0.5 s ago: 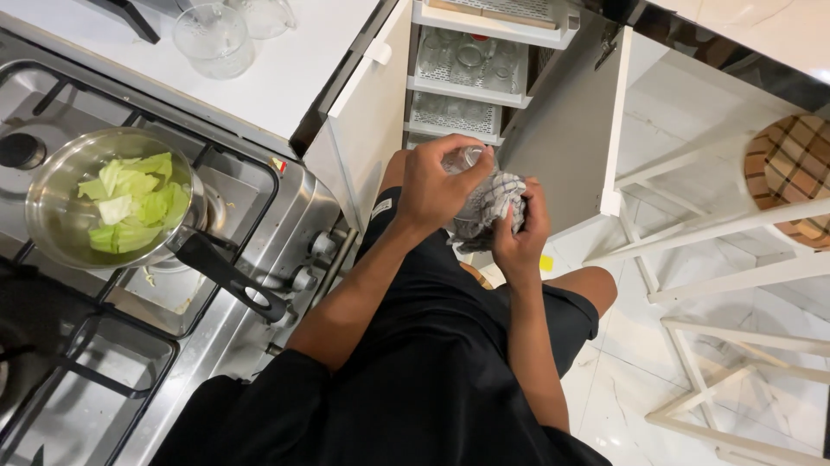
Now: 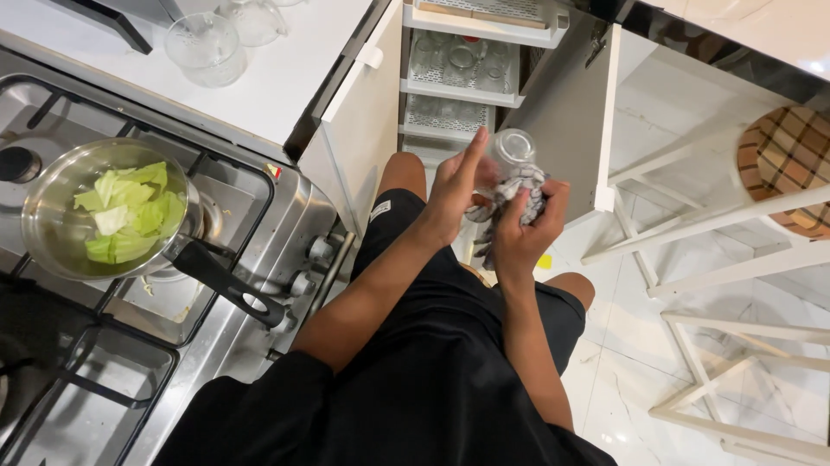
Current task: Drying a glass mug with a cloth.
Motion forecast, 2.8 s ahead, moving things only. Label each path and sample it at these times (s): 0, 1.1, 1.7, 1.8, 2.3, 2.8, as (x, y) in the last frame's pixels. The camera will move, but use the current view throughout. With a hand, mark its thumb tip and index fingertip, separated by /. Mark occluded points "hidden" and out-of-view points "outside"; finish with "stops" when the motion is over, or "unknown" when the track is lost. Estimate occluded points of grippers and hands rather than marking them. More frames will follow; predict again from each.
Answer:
clear glass mug: (512, 158) (491, 177) (494, 213) (487, 200) (489, 217) (520, 186)
grey checked cloth: (512, 207) (510, 224) (506, 223) (500, 216) (496, 244) (491, 258)
left hand: (482, 140)/(488, 167) (469, 134)/(462, 191) (501, 165)/(477, 203) (481, 146)/(475, 197) (506, 163)/(492, 196) (488, 175)/(516, 204)
right hand: (529, 192)/(538, 191) (548, 178)/(549, 180) (523, 168)/(530, 174) (509, 181)/(521, 188) (526, 179)/(507, 175) (564, 176)/(534, 167)

